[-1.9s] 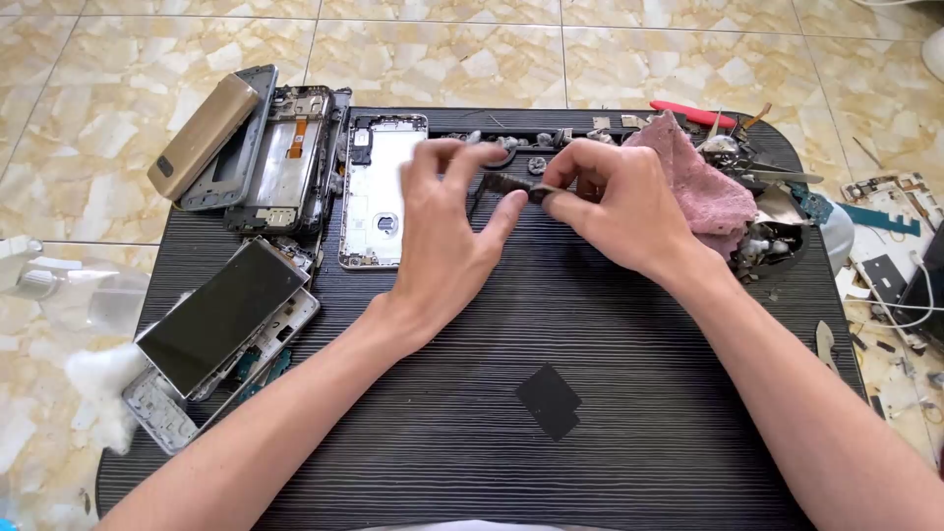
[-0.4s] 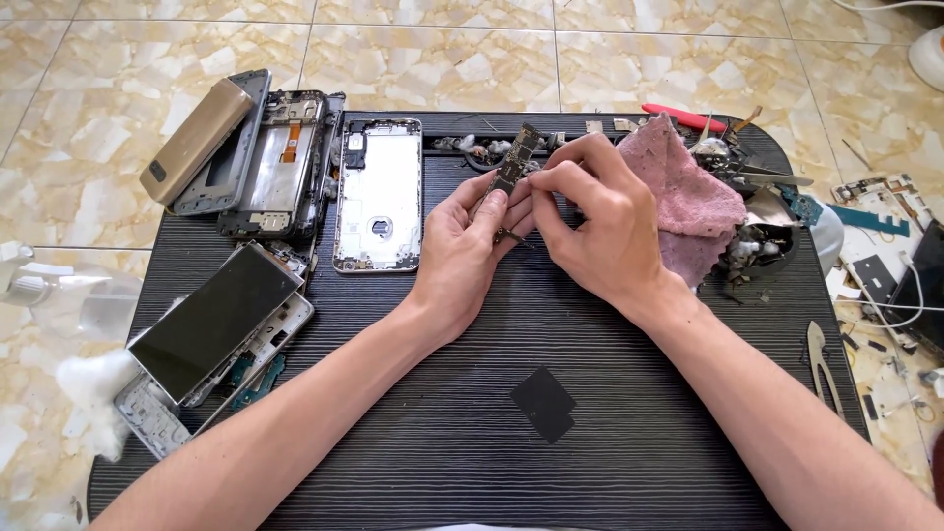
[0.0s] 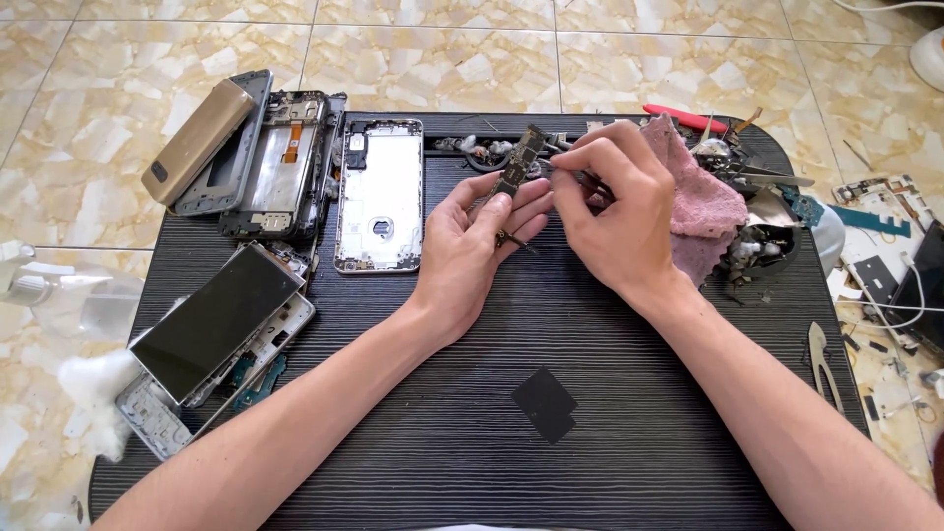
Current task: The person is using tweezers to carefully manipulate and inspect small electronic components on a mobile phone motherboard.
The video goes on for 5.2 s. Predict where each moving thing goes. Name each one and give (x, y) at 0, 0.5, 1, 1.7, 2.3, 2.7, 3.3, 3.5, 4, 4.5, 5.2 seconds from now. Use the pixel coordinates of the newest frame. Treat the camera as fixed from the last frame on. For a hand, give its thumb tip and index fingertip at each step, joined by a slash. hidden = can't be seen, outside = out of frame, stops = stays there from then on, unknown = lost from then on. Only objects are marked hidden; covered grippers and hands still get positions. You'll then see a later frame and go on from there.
narrow phone motherboard: (519, 165) (509, 174) (510, 177) (508, 173) (516, 165) (508, 164) stops
metal tweezers: (575, 174) (561, 184) (559, 189) (562, 188) (567, 194) (523, 199) (522, 198) (524, 196) (521, 197) (516, 187) (523, 189)
right hand: (561, 166)/(552, 167) (546, 180)/(536, 181) (542, 179)/(533, 182) (543, 177)/(535, 175) (546, 180)/(537, 183) (537, 191)/(523, 198) (536, 192)/(526, 197) (535, 189)/(524, 198) (535, 189)/(523, 195) (528, 194)/(515, 205) (535, 185)/(525, 194)

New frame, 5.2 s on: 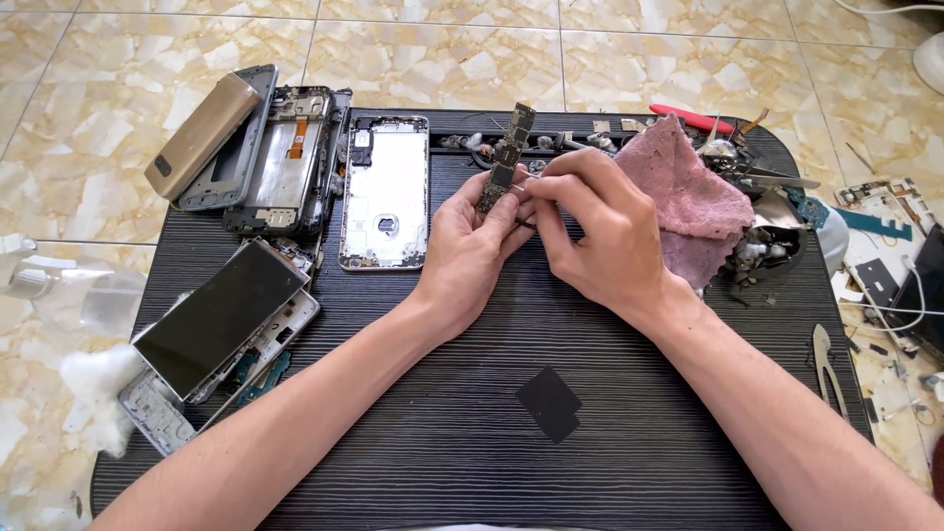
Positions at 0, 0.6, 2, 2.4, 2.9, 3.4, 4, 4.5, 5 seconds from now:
narrow phone motherboard: (507, 159) (509, 166) (532, 179) (531, 177) (530, 183) (530, 183) (523, 186) (517, 192) (513, 193)
left hand: (510, 194)/(522, 170) (513, 199)/(502, 169) (491, 178)/(519, 160) (489, 177)/(517, 164) (489, 177)/(520, 165) (488, 176)/(521, 164) (484, 178)/(514, 172) (487, 185)/(517, 181) (492, 188)/(522, 186)
right hand: (539, 184)/(529, 192) (539, 185)/(527, 188) (547, 185)/(534, 202) (544, 181)/(540, 203) (539, 183)/(536, 210) (542, 181)/(540, 207) (531, 192)/(535, 218) (521, 205)/(529, 222) (522, 210)/(530, 230)

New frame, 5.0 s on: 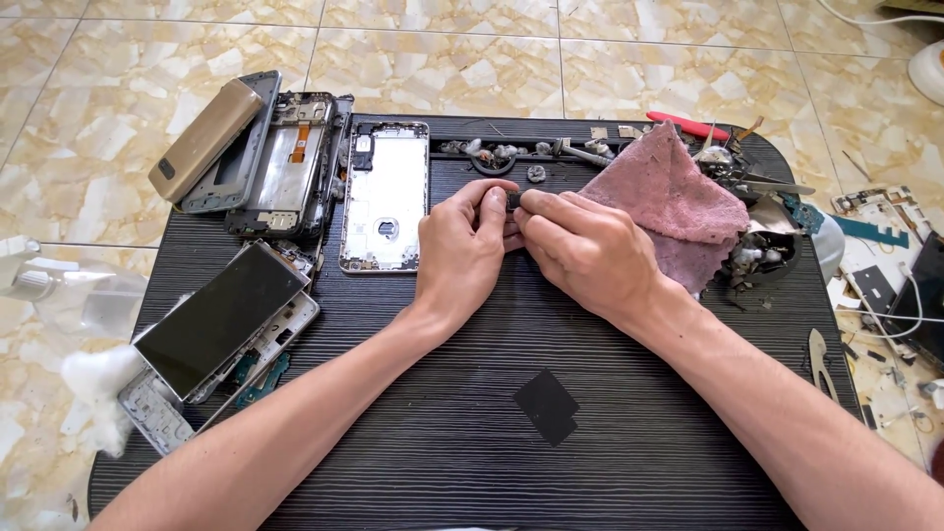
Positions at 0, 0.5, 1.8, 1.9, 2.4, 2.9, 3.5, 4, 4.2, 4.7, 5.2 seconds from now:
narrow phone motherboard: (515, 198) (524, 195) (547, 229) (537, 231) (542, 228) (538, 226) (537, 226) stops
metal tweezers: hidden (559, 210) (626, 209) (600, 226) (622, 209) (613, 216) (603, 212) (602, 209) (602, 207) (597, 200) (599, 210)
left hand: (494, 192)/(524, 190) (494, 184)/(528, 184) (523, 231)/(520, 212) (522, 237)/(519, 222) (508, 240)/(502, 219) (500, 226)/(508, 210) (510, 227)/(503, 221) stops
right hand: (524, 215)/(531, 234) (535, 205)/(536, 222) (565, 166)/(552, 172) (539, 209)/(540, 194) (572, 196)/(555, 160) (555, 221)/(548, 208) (559, 223)/(574, 222) (547, 222)/(560, 228) stops

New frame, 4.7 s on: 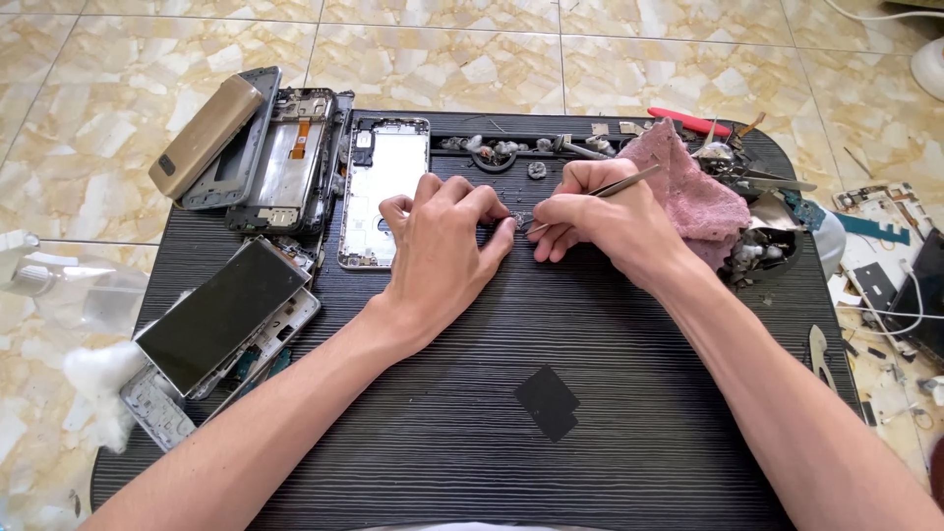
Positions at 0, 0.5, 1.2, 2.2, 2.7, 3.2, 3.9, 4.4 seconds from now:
metal tweezers: (599, 195) (601, 204) (603, 204) (630, 204) (614, 190) (616, 208) (638, 193) (614, 208)
left hand: (509, 220)/(504, 219) (508, 218)/(503, 217) (508, 220)/(503, 218) (509, 223)/(507, 202) (511, 226)/(508, 213) (515, 235)/(501, 225) (530, 236)/(505, 234) (528, 247)/(512, 230)
right hand: (538, 213)/(557, 223) (541, 214)/(557, 226) (540, 213)/(558, 226) (565, 194)/(580, 209) (543, 195)/(562, 197) (555, 196)/(567, 203) (580, 173)/(594, 182) (553, 202)/(568, 210)

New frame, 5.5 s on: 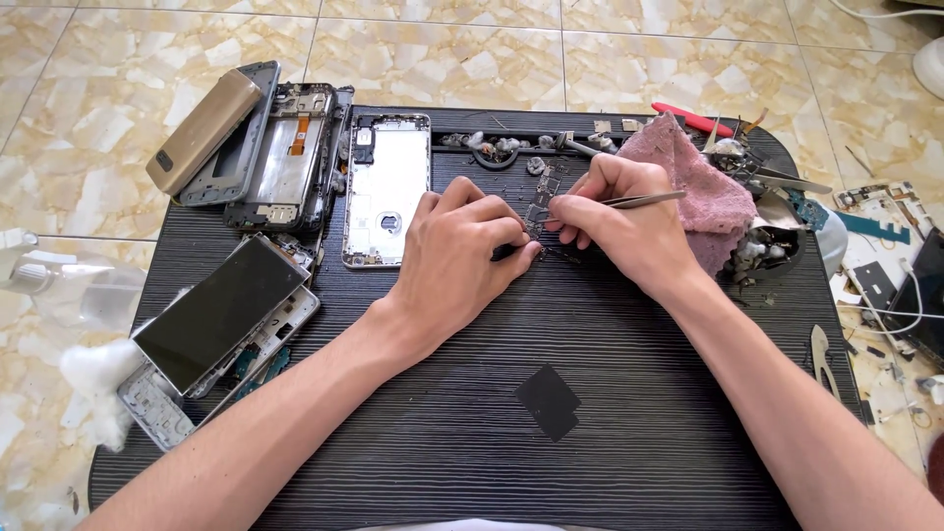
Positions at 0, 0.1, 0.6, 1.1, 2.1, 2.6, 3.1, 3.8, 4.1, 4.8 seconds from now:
narrow phone motherboard: (540, 205) (539, 204) (533, 203) (534, 204) (538, 220) stops
metal tweezers: (617, 205) (613, 207) (595, 216) (599, 238) (609, 220) (605, 219) (594, 219) (595, 218) (596, 215) (601, 225)
left hand: (531, 238)/(524, 246) (533, 237)/(524, 246) (532, 240)/(520, 250) (531, 238)/(519, 247) (542, 252)/(513, 244) stops
right hand: (561, 207)/(574, 218) (558, 209)/(572, 220) (545, 218)/(560, 224) (544, 220)/(562, 225) (553, 193)/(557, 202) (548, 192)/(554, 202) (545, 194)/(551, 206) (539, 194)/(546, 207) (540, 189)/(549, 202) (540, 196)/(550, 211)

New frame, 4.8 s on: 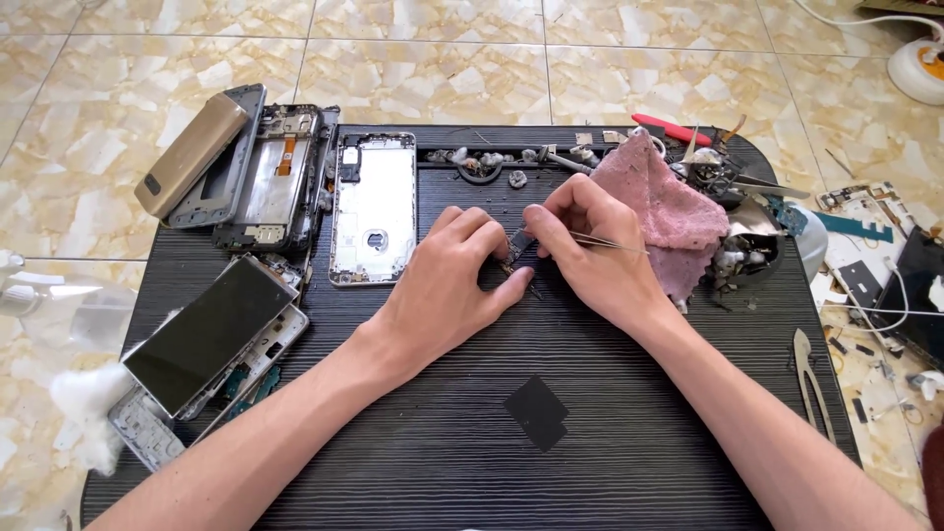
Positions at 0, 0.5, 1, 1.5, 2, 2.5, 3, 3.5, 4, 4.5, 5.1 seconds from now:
metal tweezers: (587, 239) (591, 240) (590, 241) (591, 240) (590, 239) (599, 232) (615, 218) (609, 223) (611, 221) (594, 234) (597, 233)
left hand: (530, 269)/(501, 261) (466, 173)/(464, 175) (438, 158)/(418, 129) (438, 160)/(416, 129) (436, 161)/(413, 129) (437, 162)/(419, 125) (558, 275)/(510, 244) (514, 247)/(510, 236) (519, 250)/(488, 225) (499, 234)/(493, 223) (504, 238)/(499, 224)
right hand: (527, 212)/(537, 226) (531, 213)/(540, 228) (530, 215)/(539, 230) (531, 216)/(541, 231) (533, 217)/(540, 230) (546, 205)/(550, 215) (557, 208)/(554, 196) (554, 216)/(558, 206) (565, 202)/(572, 196) (549, 218)/(550, 208) (544, 228)/(549, 221)

